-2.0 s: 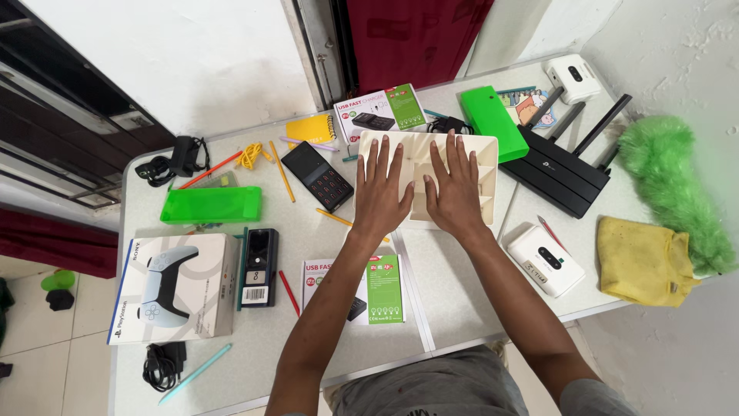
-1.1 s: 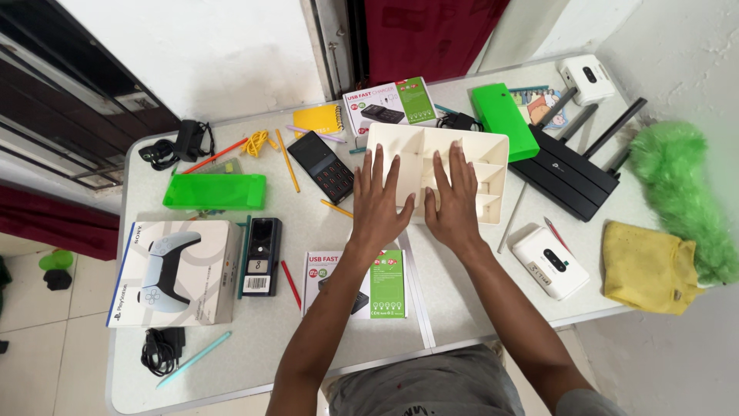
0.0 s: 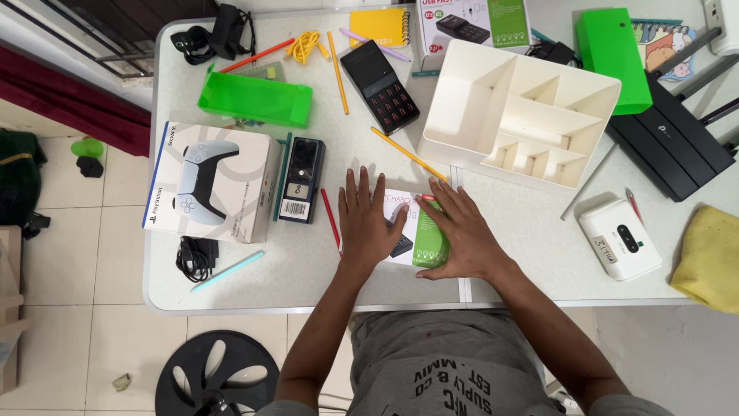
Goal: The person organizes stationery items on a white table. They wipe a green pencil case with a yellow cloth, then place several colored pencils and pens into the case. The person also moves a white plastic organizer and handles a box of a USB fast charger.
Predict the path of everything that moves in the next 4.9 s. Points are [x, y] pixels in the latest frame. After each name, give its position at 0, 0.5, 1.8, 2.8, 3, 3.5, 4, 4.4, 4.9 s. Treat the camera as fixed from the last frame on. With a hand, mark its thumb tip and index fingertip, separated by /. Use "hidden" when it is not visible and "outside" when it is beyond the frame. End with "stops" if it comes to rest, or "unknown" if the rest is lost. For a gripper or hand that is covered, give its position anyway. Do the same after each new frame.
white and green USB charger box: [400, 228] [403, 228] [427, 213] [419, 214] stops
translucent green pencil case tray: [255, 98] [255, 98] [255, 98] [255, 98] [255, 98] [253, 105] [257, 109] [253, 99] [277, 107]
left hand: [405, 208]/[380, 177] [408, 209]/[385, 177] [414, 181]/[394, 150] [213, 102]/[166, 69] [215, 108]/[185, 85] [203, 100]/[162, 70] [202, 107]/[186, 84] [199, 99]/[174, 71] [229, 120]/[189, 89]
right hand: [419, 279]/[416, 198] [424, 275]/[416, 205] [438, 214]/[439, 169] [243, 145]/[221, 94] [249, 133]/[231, 95] [262, 133]/[242, 89] [268, 131]/[253, 82] [263, 128]/[249, 78] [296, 133]/[274, 77]

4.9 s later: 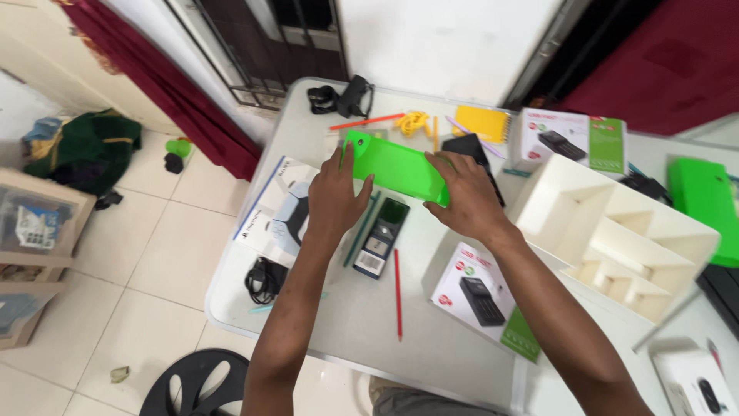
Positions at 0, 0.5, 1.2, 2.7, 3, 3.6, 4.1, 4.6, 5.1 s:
translucent green pencil case tray: [396, 168] [508, 248] [532, 294] [621, 341] [623, 339] [661, 355] [647, 366] [655, 366] [643, 362]
left hand: [370, 178]/[349, 144] [479, 263]/[461, 223] [508, 296]/[506, 262] [567, 309]/[567, 303] [557, 303]/[543, 275] [651, 360]/[675, 346] [664, 410]/[693, 354] [663, 402]/[681, 349] [633, 411]/[660, 352]
right hand: [429, 206]/[428, 154] [556, 304]/[563, 249] [565, 347]/[604, 309] [710, 399]/[700, 370] [722, 408]/[737, 391] [714, 407]/[736, 387] [711, 409]/[735, 388] [716, 414]/[738, 393] [696, 408]/[721, 389]

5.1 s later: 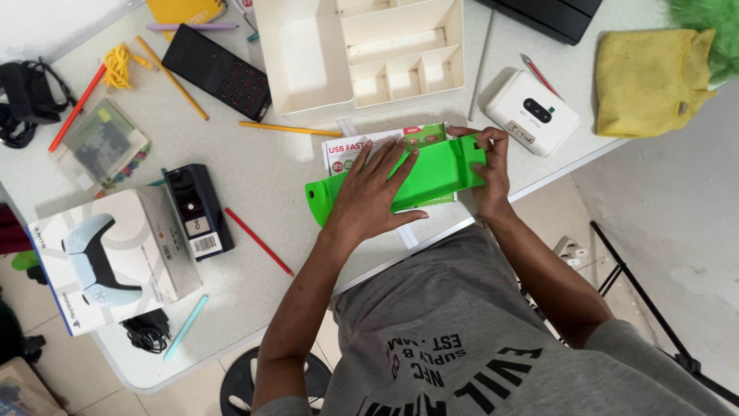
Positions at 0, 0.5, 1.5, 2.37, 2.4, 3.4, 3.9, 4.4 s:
translucent green pencil case tray: [398, 178] [420, 179] [412, 182] [412, 182] [412, 182] [385, 187] [378, 193] [376, 186]
yellow cloth: [651, 82] [651, 82] [625, 90] [483, 144] [473, 146] [386, 169] [386, 180] [400, 170]
left hand: [425, 218]/[413, 152] [451, 209]/[448, 143] [548, 184]/[564, 130] [411, 214]/[407, 180] [404, 211]/[400, 178] [361, 231]/[316, 177] [355, 225]/[308, 172] [368, 226]/[308, 157]
right hand: [472, 168]/[479, 137] [518, 143]/[530, 103] [637, 126]/[646, 101] [521, 170]/[524, 152] [507, 177]/[509, 160] [372, 232]/[346, 201] [361, 239]/[338, 210] [387, 210]/[359, 198]

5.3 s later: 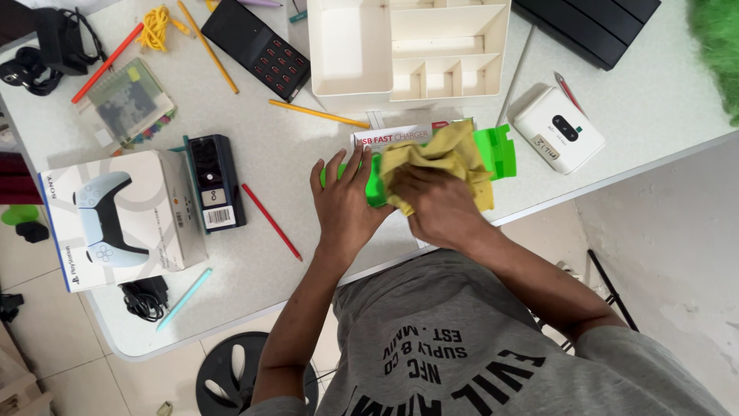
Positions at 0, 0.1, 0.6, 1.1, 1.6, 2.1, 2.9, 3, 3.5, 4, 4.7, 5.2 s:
yellow cloth: [439, 168] [429, 170] [461, 155] [479, 141] [448, 161] [465, 144] [431, 171] [429, 172] [456, 181] [598, 139] [645, 114] [670, 103]
left hand: [394, 205]/[368, 153] [392, 203]/[369, 147] [402, 205]/[372, 154] [402, 202]/[372, 155] [401, 200]/[374, 147] [404, 202]/[364, 135] [401, 200]/[377, 140] [399, 200]/[375, 140] [427, 204]/[404, 134] [539, 191]/[545, 129] [577, 230]/[608, 186] [587, 203]/[592, 146]
right hand: [407, 199]/[396, 186] [404, 207]/[383, 191] [434, 193]/[420, 175] [437, 180]/[461, 129] [430, 192]/[416, 162] [460, 177]/[452, 138] [427, 206]/[396, 181] [424, 202]/[398, 179] [505, 180]/[486, 153] [648, 146]/[669, 108] [626, 134]/[641, 96] [639, 114]/[679, 80]

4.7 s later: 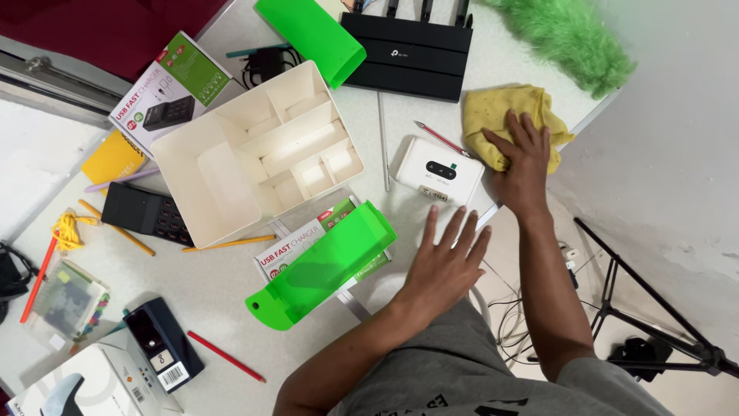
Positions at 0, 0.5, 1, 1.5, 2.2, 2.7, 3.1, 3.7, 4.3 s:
yellow cloth: [515, 125] [530, 110] [539, 115] stops
red and silver striped pencil: [443, 139] [443, 139] [443, 139] [445, 137] [456, 133] [431, 164] [359, 241] [309, 287] [301, 272]
left hand: [480, 275]/[485, 228] [482, 243]/[462, 190] [479, 243]/[459, 192] [477, 245]/[462, 194] [478, 235]/[461, 182] [473, 292]/[467, 246] [385, 361]/[375, 323] [299, 346]/[248, 334] [297, 337]/[258, 321]
right hand: [493, 163]/[484, 131] [489, 147]/[507, 108] [456, 158]/[463, 148] [460, 156]/[468, 148] [467, 163]/[472, 162] [442, 193]/[447, 187] [381, 252]/[379, 241] [320, 294]/[316, 287] [319, 274]/[313, 268]

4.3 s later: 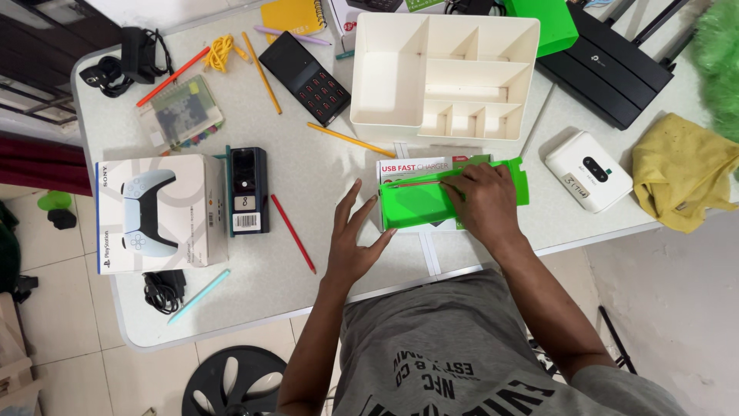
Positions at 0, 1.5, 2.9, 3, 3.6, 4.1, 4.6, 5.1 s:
translucent green pencil case tray: [450, 194] [447, 197] [433, 210] stops
red colored pencil: [293, 233] [293, 233] [293, 233] [293, 233] [293, 233] [305, 231] [308, 220] [326, 237]
left hand: [395, 233]/[377, 197] [475, 244]/[457, 195] [323, 255]/[311, 238] [309, 255]/[294, 241] [297, 259]/[276, 252] [291, 259]/[286, 255] [287, 258]/[291, 252] [300, 268]/[314, 260]
right hand: [447, 188]/[446, 180] [467, 177]/[461, 162] [332, 293]/[328, 289] [322, 298]/[319, 292] [313, 284]/[305, 274] [312, 276]/[304, 261] [304, 277]/[290, 265] [307, 283]/[309, 273]

